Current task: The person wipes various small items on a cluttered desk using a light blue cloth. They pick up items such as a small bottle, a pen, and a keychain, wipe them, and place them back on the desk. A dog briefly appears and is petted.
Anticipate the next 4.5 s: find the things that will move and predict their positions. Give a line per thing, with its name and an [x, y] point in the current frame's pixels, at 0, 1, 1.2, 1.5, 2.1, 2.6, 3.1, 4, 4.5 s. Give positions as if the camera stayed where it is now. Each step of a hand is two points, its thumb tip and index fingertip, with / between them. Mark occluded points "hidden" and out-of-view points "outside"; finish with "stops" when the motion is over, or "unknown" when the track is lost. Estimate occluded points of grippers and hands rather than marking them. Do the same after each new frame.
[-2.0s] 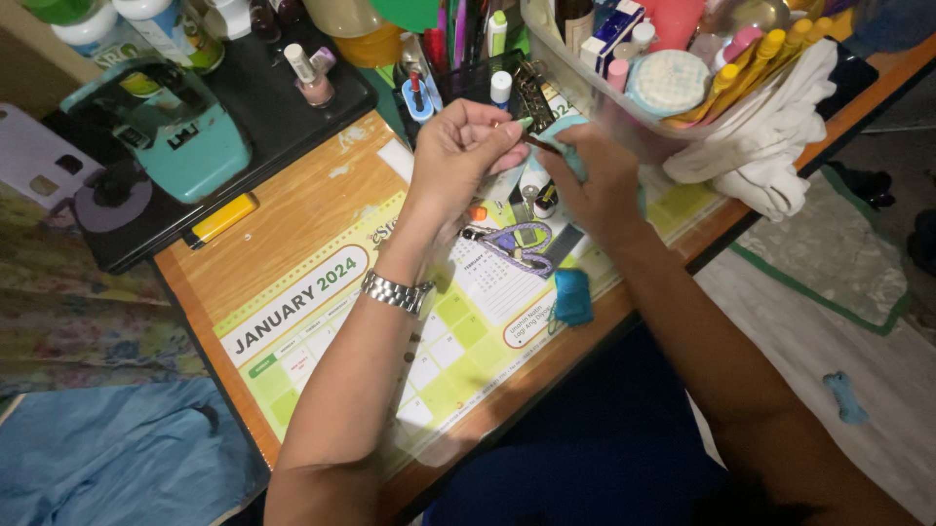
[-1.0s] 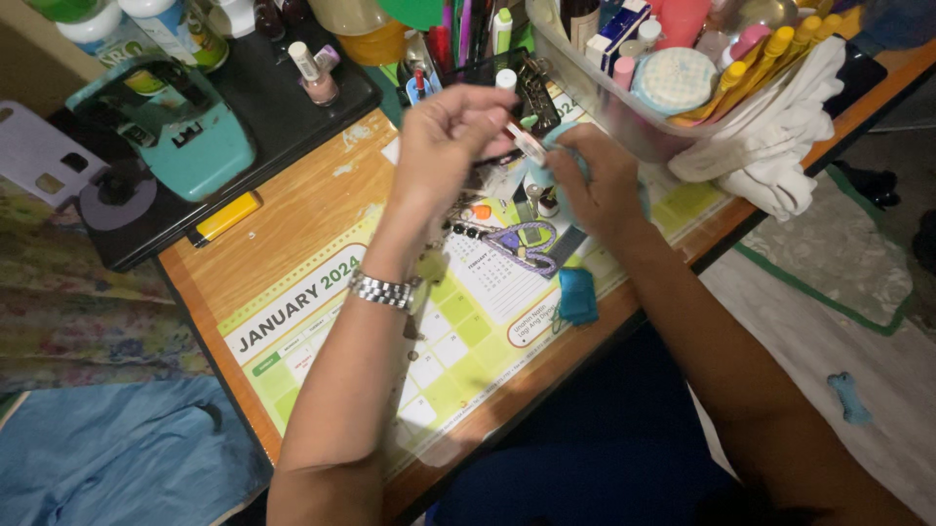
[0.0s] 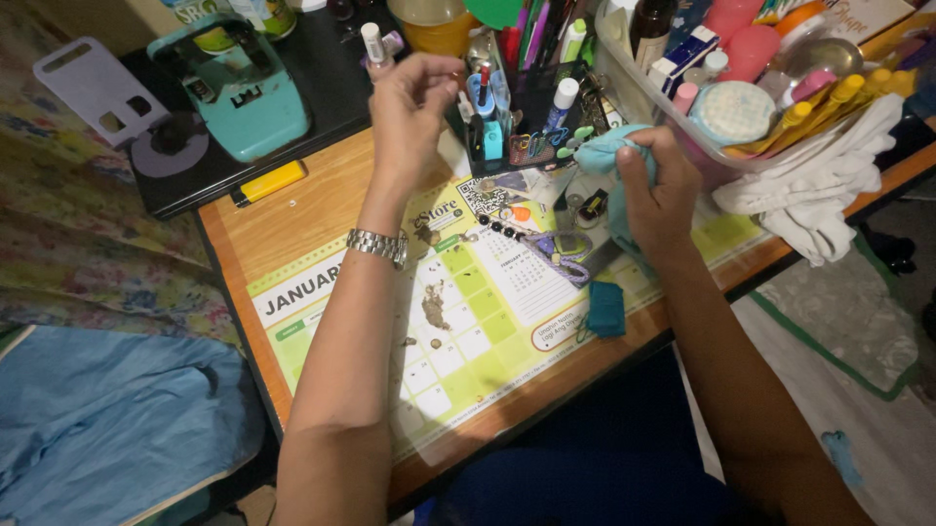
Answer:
slim red case with barcode label: [464, 102] [475, 106] [475, 110] [477, 108] [474, 112] [479, 117] [477, 119] [495, 105] [497, 110]
left hand: [453, 87]/[459, 68] [470, 101]/[479, 97] [481, 103]/[477, 101] [468, 98]/[474, 91] [462, 111]/[471, 103] [455, 128]/[490, 107] [472, 101]/[466, 99] [494, 106]/[481, 107] [488, 131]/[476, 122]

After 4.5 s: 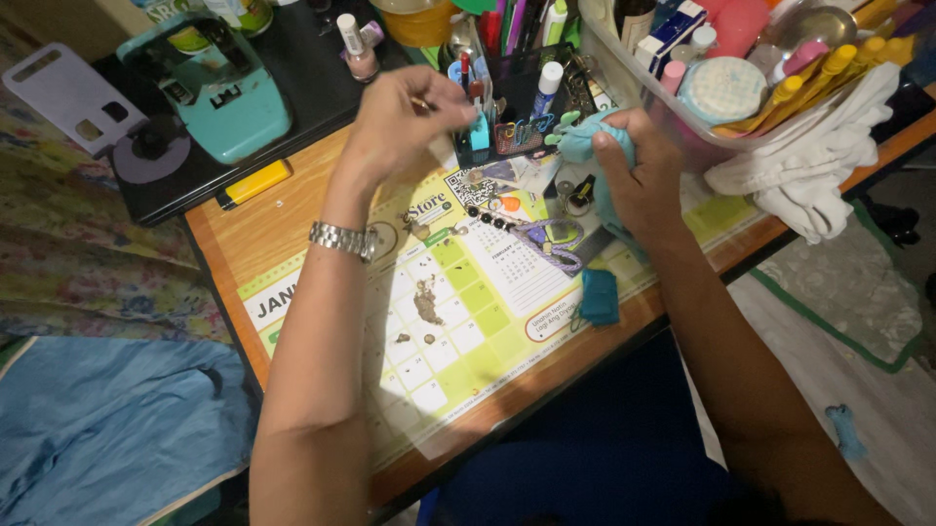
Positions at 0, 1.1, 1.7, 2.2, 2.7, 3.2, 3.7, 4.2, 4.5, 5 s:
light blue cloth: [595, 148] [595, 150] [595, 153] [599, 148] [601, 149] [598, 147] [584, 122] [613, 139] [595, 153] [606, 154]
small metal tool with black end: [565, 193] [565, 193] [565, 193] [565, 193] [565, 193] [568, 177] [572, 161] [583, 165] [570, 156] [450, 77]
left hand: [469, 118]/[455, 109] [460, 101]/[445, 77] [475, 130]/[458, 109] [462, 160]/[449, 153] [538, 201]/[539, 205] [531, 226]/[536, 195] [584, 180]/[583, 168] [566, 183]/[578, 161] [571, 158]/[572, 148] [438, 58]/[422, 36]
right hand: [601, 133]/[607, 132] [600, 137]/[606, 134] [600, 137]/[608, 133] [608, 132]/[614, 129] [604, 133]/[612, 130] [605, 137]/[613, 132] [592, 157]/[579, 127] [625, 127]/[630, 136] [574, 183]/[585, 158] [593, 145]/[614, 145]

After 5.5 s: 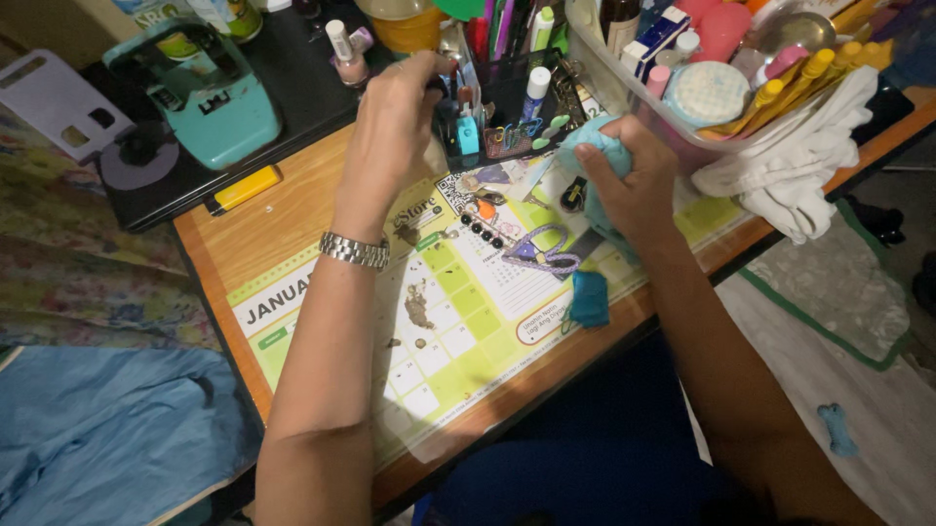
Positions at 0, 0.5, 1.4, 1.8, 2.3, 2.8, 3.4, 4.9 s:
light blue cloth: [594, 153] [597, 153] [601, 152] [606, 151] [616, 144] [598, 150] [600, 146] [610, 139]
small metal tool with black end: [440, 91] [449, 111] hidden hidden hidden hidden hidden hidden
large safety pin with black beads: [481, 231] [481, 231] [481, 231] [495, 235] [519, 183] [600, 210] [559, 133] [534, 68]
left hand: [434, 91]/[444, 61] [447, 104]/[451, 90] [413, 109]/[406, 109] [487, 245]/[492, 229] [506, 177]/[503, 174] [587, 213]/[590, 186] [522, 116]/[533, 124] [526, 63]/[508, 61]
right hand: [582, 146]/[603, 145] [582, 148]/[601, 145] [594, 143]/[610, 144] [597, 141]/[613, 145] [618, 143]/[628, 140] [595, 155]/[598, 164] [581, 152]/[598, 148] [593, 143]/[608, 141]

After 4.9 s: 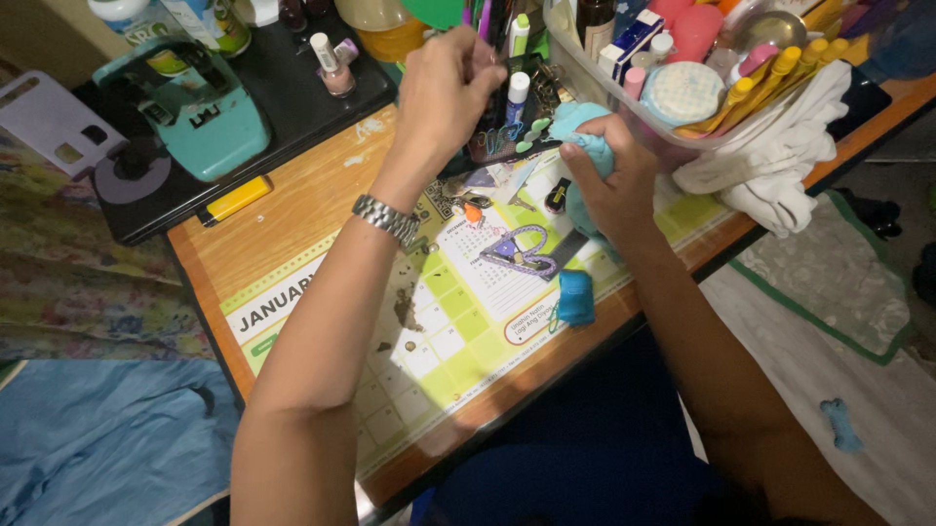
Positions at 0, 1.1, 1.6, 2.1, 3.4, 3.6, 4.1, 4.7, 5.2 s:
light blue cloth: [584, 139] [580, 140] [577, 139] [572, 140] [561, 131] [566, 138] [580, 137] stops
large safety pin with black beads: [494, 70] [531, 88] hidden hidden hidden hidden hidden hidden hidden
left hand: [499, 68]/[481, 66] [529, 97]/[517, 81] [526, 90]/[521, 75] [441, 243]/[433, 229] [555, 160]/[562, 164] [565, 171]/[565, 174] [492, 106]/[487, 95] [479, 203]/[481, 189] [473, 203]/[466, 186]
right hand: [567, 143]/[582, 140] [565, 145]/[581, 140] [562, 145]/[579, 140] [559, 146]/[575, 142] [556, 161]/[562, 147] [583, 141]/[584, 150] [585, 132]/[588, 136] stops

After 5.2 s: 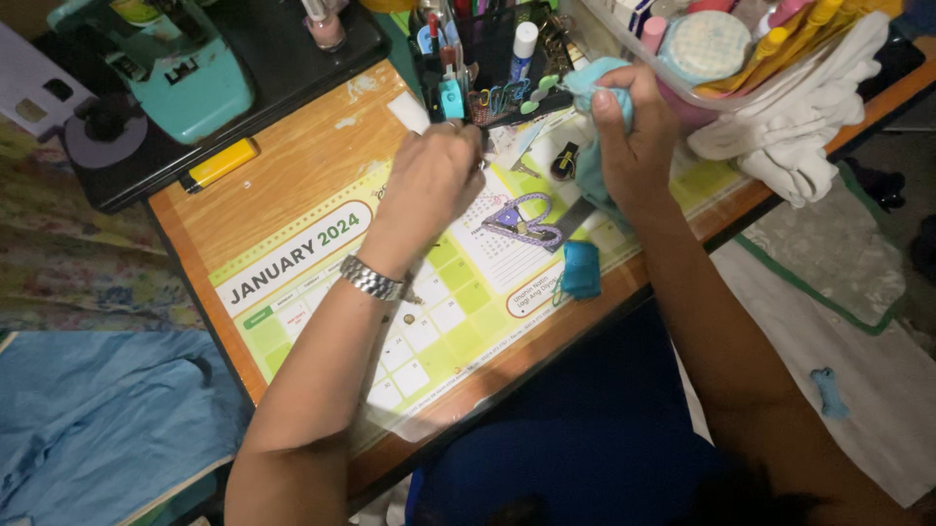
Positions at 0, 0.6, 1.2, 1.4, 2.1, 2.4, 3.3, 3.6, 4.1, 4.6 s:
light blue cloth: [597, 96] [576, 56] [584, 91] [587, 80] [591, 84] [588, 88] [587, 96] stops
dark metal hair clip: [480, 161] [536, 65] [540, 69] [529, 61] [535, 42] hidden hidden hidden hidden hidden
small silver trinket: hidden hidden hidden hidden hidden hidden hidden [500, 166] [524, 175] [531, 179]
left hand: [478, 171]/[470, 152] [540, 79]/[530, 63] [519, 44]/[511, 54] [496, 37]/[488, 48] [513, 60]/[530, 20] [514, 55]/[525, 29] [501, 186]/[487, 178] [502, 178]/[498, 175] [522, 176]/[537, 162] [529, 186]/[538, 172]
right hand: [604, 96]/[605, 93] [545, 103]/[555, 60] [575, 82]/[581, 82] [585, 77]/[586, 84] [583, 73]/[586, 74] [580, 76]/[586, 76] [575, 80]/[582, 81] stops

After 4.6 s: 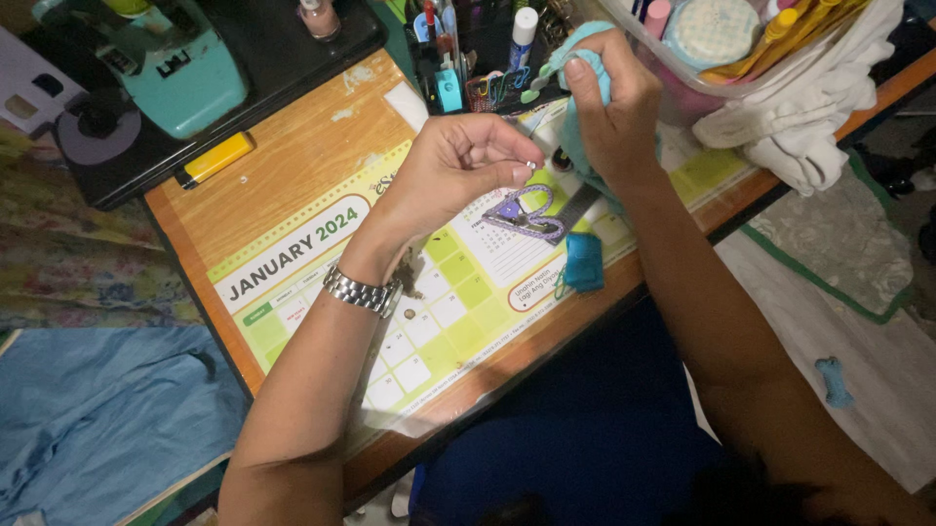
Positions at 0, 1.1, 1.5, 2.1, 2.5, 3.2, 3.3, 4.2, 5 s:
light blue cloth: [584, 76] [594, 59] [602, 73] [598, 83] [597, 82] [588, 45] [566, 46] [468, 81] [569, 29]
small silver trinket: [529, 165] [509, 105] hidden hidden hidden hidden hidden hidden hidden
small metal key: [524, 157] [524, 157] [524, 157] [524, 157] [522, 160] [479, 135] [471, 125] [444, 85] outside
left hand: [527, 173]/[536, 158] [497, 94]/[491, 96] unknown
right hand: [574, 59]/[578, 63] [593, 61]/[595, 60] [605, 41]/[608, 37] [600, 44]/[602, 38] [596, 42]/[601, 38] [589, 59]/[588, 41] [562, 88]/[553, 64] [452, 77]/[458, 71] outside

